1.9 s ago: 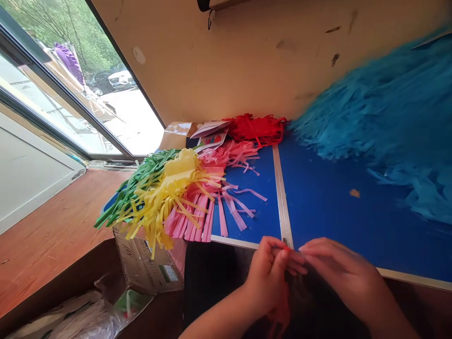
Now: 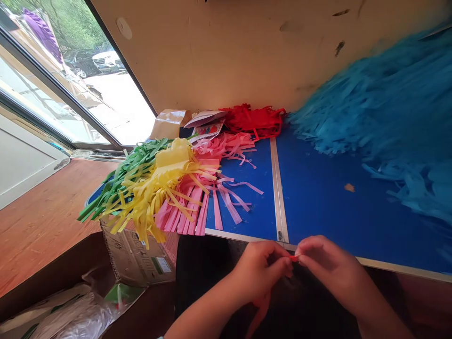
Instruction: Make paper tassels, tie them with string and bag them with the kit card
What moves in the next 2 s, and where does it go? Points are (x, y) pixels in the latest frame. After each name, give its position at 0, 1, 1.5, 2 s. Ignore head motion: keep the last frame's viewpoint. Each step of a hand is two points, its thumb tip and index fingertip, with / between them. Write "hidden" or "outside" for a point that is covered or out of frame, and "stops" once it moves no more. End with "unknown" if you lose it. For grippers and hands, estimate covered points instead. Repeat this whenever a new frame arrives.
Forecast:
red fringed tissue paper tassel: (272, 284) (278, 285) (291, 263) (299, 259)
left hand: (290, 260)/(292, 265) (284, 259)/(288, 263) (291, 264)/(293, 260) (289, 268)/(288, 276)
right hand: (297, 254)/(297, 253) (293, 255)/(291, 259) (298, 252)/(292, 264) (318, 247)/(312, 258)

